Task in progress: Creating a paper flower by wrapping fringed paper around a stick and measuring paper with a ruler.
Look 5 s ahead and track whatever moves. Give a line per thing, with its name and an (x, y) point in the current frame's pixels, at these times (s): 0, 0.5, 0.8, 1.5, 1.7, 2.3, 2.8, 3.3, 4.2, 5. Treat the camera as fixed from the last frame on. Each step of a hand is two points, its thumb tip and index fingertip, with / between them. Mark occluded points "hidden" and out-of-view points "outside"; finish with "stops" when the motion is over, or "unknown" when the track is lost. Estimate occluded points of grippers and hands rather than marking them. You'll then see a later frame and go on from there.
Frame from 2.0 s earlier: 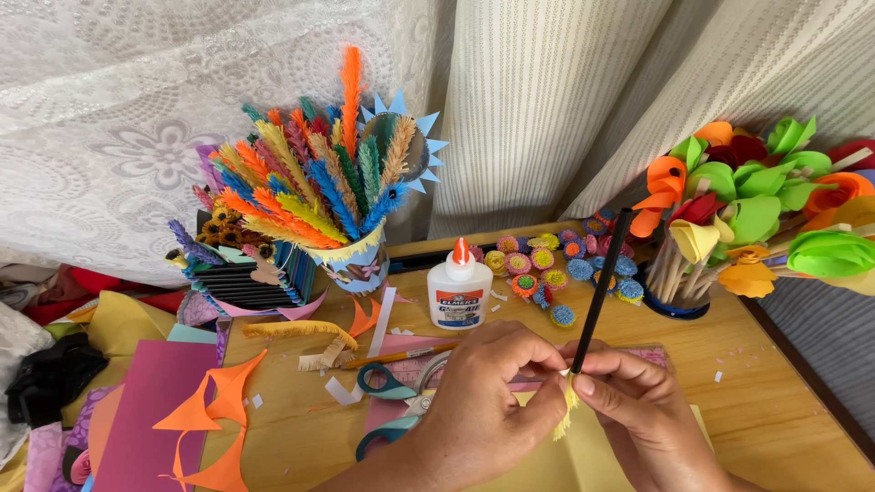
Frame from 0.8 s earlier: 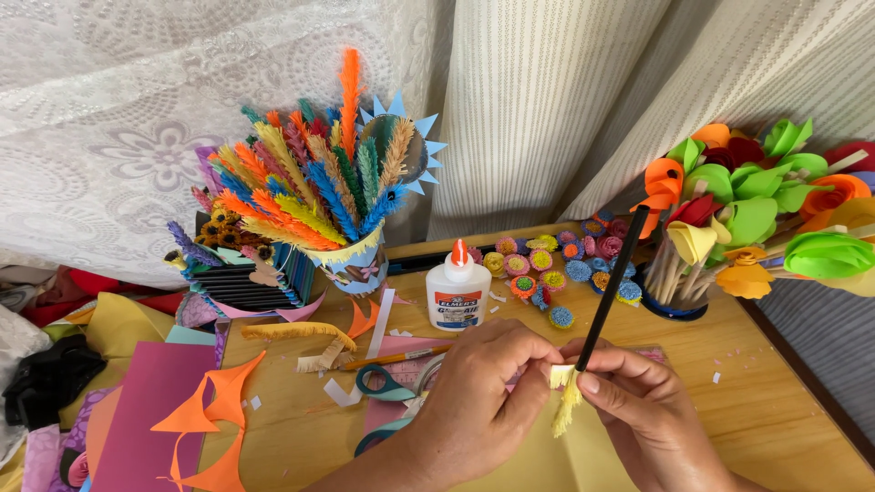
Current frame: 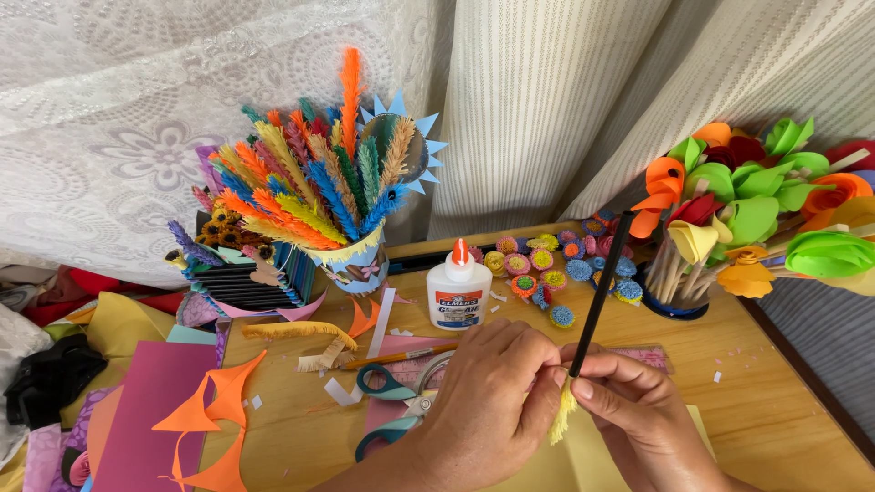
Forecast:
black stick with yellow paper fringe: (592, 328) (616, 310) (614, 319) (609, 328) (609, 325) (612, 323) (608, 323) (609, 321) (602, 319) (605, 312)
left hand: (555, 371)/(545, 374) (553, 389)/(555, 381) (554, 374)/(553, 377) (561, 368)/(549, 373) (558, 367)/(550, 368) (559, 374)/(550, 375) (556, 371)/(545, 377) (549, 369)/(541, 376) (543, 376)/(535, 382) (351, 330)/(379, 329)
right hand: (580, 393)/(577, 368) (589, 382)/(584, 363) (586, 395)/(585, 374) (584, 396)/(584, 373) (582, 395)/(582, 372) (585, 398)/(583, 374) (581, 397)/(577, 376) (582, 399)/(579, 379) (581, 401)/(575, 385) (585, 376)/(576, 370)

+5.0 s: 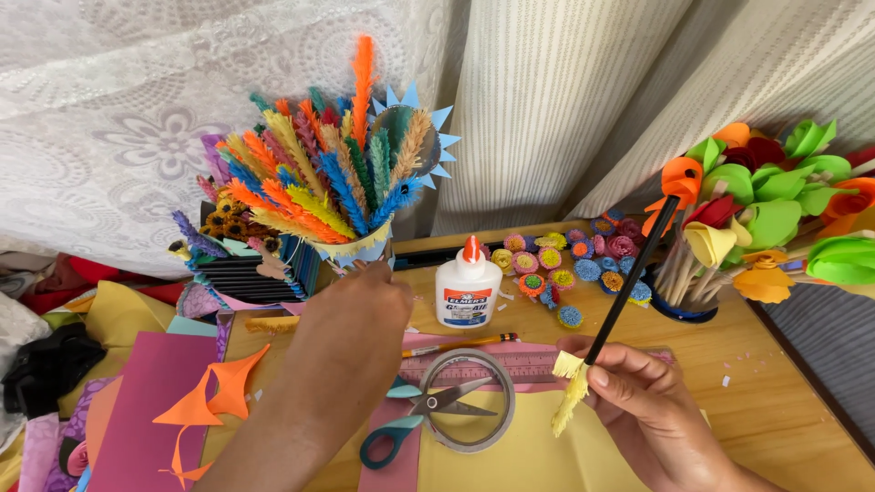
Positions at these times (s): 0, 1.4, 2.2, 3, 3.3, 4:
black stick with yellow paper fringe: (615, 312) (592, 340) (590, 347) (594, 367) (599, 351) (598, 353)
left hand: (360, 325)/(387, 325) (614, 331)/(591, 340) (606, 332)/(598, 344) (602, 337)/(609, 350) (627, 336)/(592, 344) (617, 323)/(586, 334)
right hand: (594, 375)/(585, 369) (583, 400)/(578, 381) (583, 405)/(571, 394) (596, 426)/(580, 409) (595, 407)/(577, 396) (593, 410)/(576, 397)

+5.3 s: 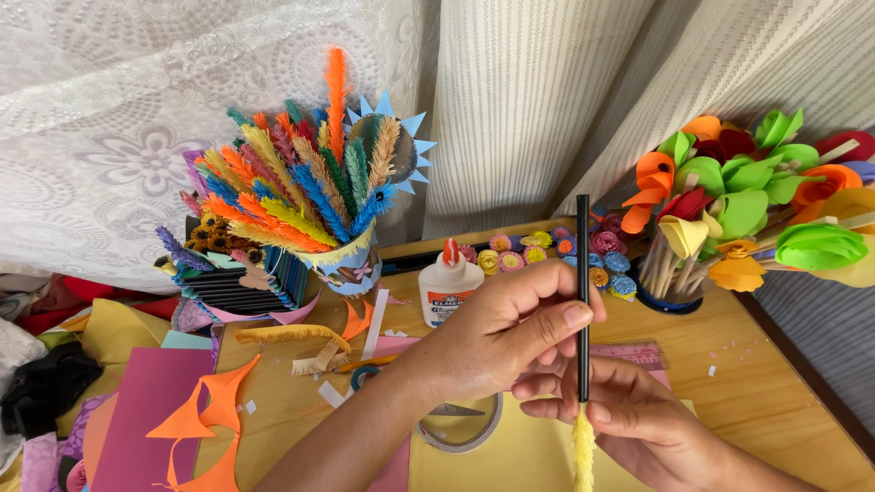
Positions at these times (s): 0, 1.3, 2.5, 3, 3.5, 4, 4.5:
black stick with yellow paper fringe: (584, 348) (575, 341) (601, 337) (602, 335) (572, 347) (489, 305) (245, 202)
left hand: (583, 311)/(598, 317) (577, 414)/(558, 413) (592, 408)/(571, 406) (595, 403)/(560, 403) (567, 334)/(553, 288) (498, 269)/(473, 261) (206, 147)/(166, 150)
right hand: (591, 413)/(535, 368) (621, 315)/(636, 295) (609, 330)/(588, 349) (610, 330)/(575, 331) (580, 361)/(547, 367) (574, 377)/(538, 359) (573, 360)/(548, 343)

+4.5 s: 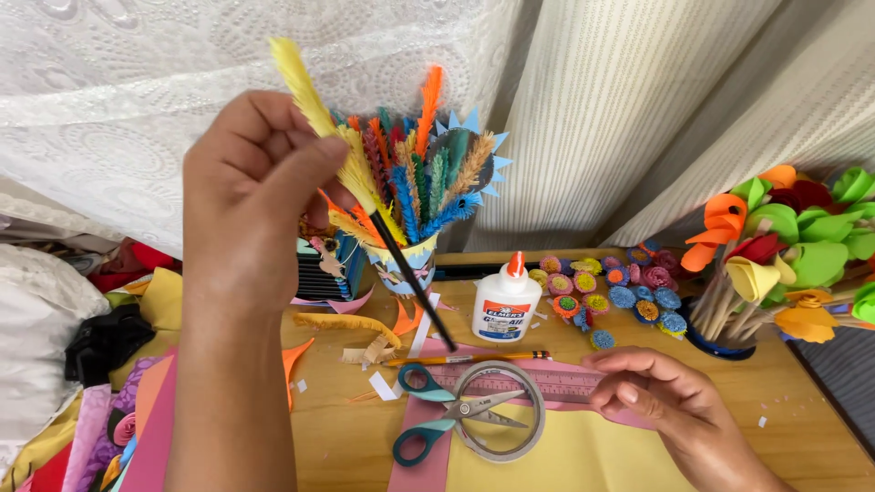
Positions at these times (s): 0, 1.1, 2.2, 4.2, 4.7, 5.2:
black stick with yellow paper fringe: (362, 195) (370, 177) (397, 193) (396, 185) stops
left hand: (340, 143)/(310, 143) (353, 130)/(330, 100) (379, 165)/(382, 145) unknown
right hand: (624, 389)/(598, 369) (625, 390)/(604, 376) (615, 396)/(598, 381) outside outside outside

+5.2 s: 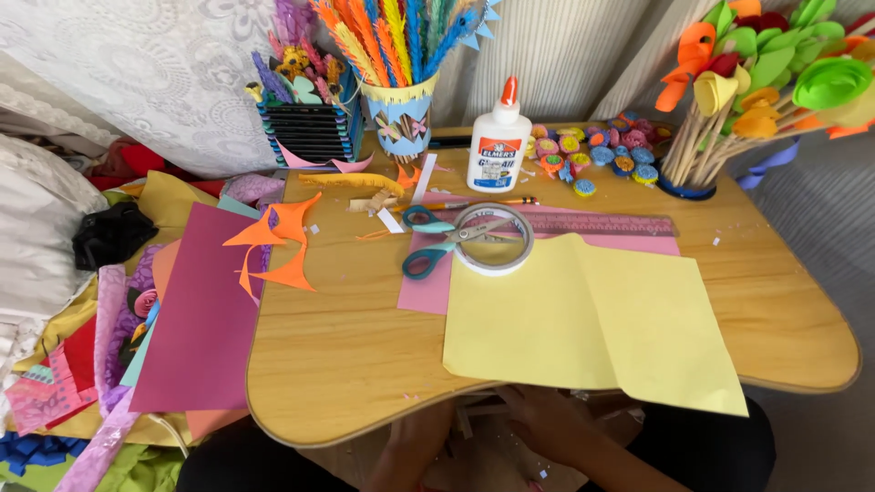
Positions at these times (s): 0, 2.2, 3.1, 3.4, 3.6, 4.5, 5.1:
plain black stick: hidden hidden hidden outside outside (513, 187) (473, 113)
plain black stick: hidden hidden hidden outside outside (504, 204) (495, 179)
plain black stick: hidden hidden outside outside (478, 491) (485, 128) (485, 128)
right hand: (510, 424)/(491, 379) (512, 393)/(508, 374) (522, 371)/(512, 345) (578, 479)/(559, 472) outside/(618, 468) (596, 243)/(569, 220) (595, 338)/(579, 282)

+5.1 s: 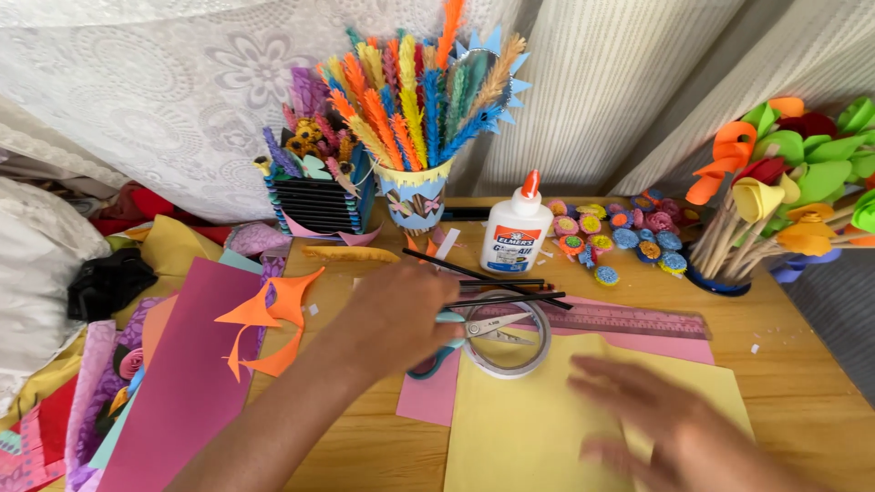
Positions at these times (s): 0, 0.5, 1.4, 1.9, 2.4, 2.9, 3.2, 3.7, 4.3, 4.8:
teal-handled scissors: (466, 329) (466, 329) (452, 315) (405, 336) (340, 318) (325, 309) (324, 306) (344, 309) (364, 311) (364, 311)
white tape roll: (506, 335) (506, 335) (506, 335) (493, 318) (406, 333) (383, 309) (374, 318) stops
yellow paper sheet: (595, 424) (595, 424) (595, 424) (595, 424) (583, 412) (574, 408) (576, 398) (582, 391) stops
clear pink ruler: (581, 317) (581, 317) (581, 317) (581, 317) (581, 317) (581, 317) (581, 317) (581, 317) (559, 302) (555, 304)
left hand: (458, 329)/(436, 313) (468, 355)/(502, 312) (427, 324)/(438, 313) (475, 313)/(458, 272) (370, 307)/(368, 297) (343, 292)/(349, 278) (331, 295)/(345, 277) (397, 302)/(397, 278) (538, 385)/(537, 389) (551, 387)/(550, 386)
right hand: (588, 449)/(570, 384) (556, 460)/(520, 417) (554, 466)/(514, 434) (531, 475)/(489, 446) outside/(490, 465) (538, 473)/(492, 440) (549, 411)/(512, 363) (552, 412)/(529, 328) (593, 324)/(579, 300) (587, 325)/(572, 300)

